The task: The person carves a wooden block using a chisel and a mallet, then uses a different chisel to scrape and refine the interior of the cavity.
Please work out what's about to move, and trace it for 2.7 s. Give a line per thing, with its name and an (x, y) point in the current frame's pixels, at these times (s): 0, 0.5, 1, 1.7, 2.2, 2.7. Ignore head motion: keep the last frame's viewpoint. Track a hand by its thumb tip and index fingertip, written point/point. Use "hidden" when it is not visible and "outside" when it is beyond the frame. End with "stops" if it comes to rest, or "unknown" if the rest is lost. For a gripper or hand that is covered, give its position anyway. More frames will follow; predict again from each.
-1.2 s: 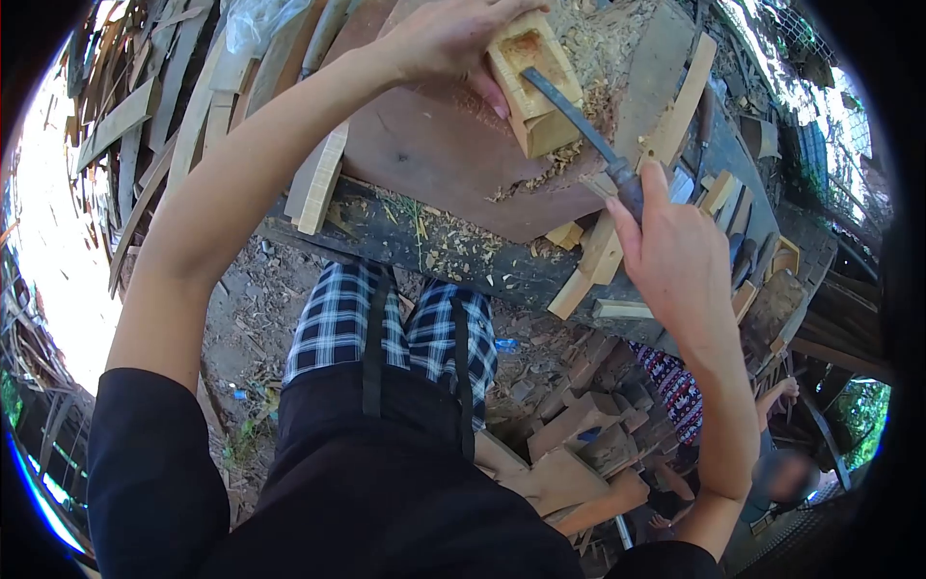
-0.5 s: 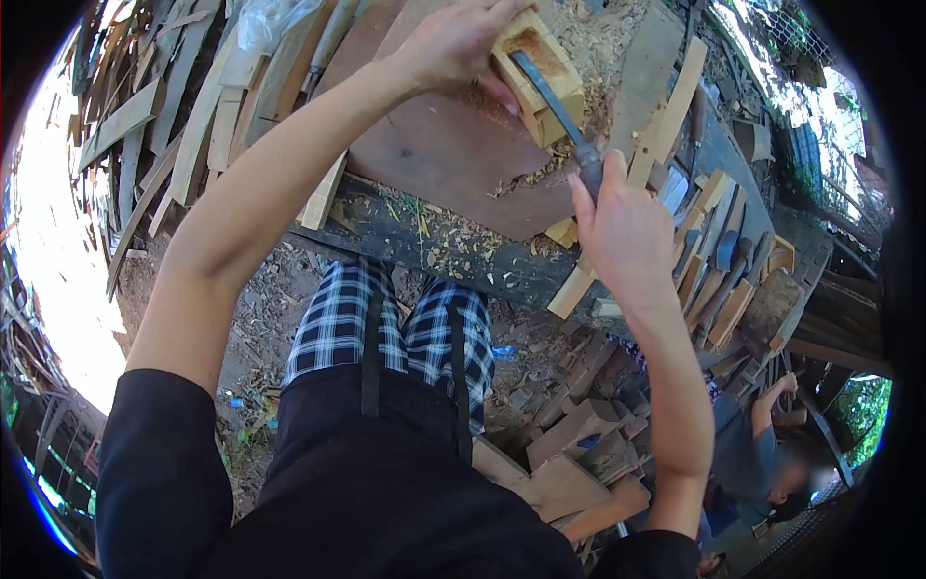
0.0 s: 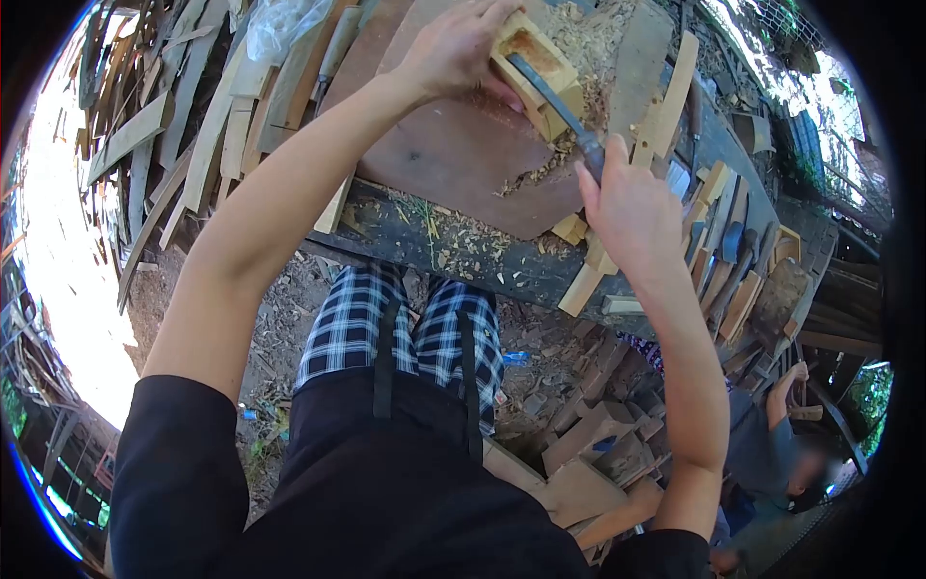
dark-handled chisel: (577, 127) (597, 134) (591, 135) (605, 135) (570, 125) (609, 121)
left hand: (513, 98)/(518, 2) (517, 98)/(507, 6) (522, 92)/(458, 11) (470, 115)/(561, 40) (522, 127)/(540, 23) (485, 91)/(551, 27)
right hand: (580, 179)/(613, 174) (600, 174)/(634, 172) (593, 180)/(612, 185) (622, 183)/(655, 168) (564, 161)/(595, 169) (619, 155)/(655, 148)

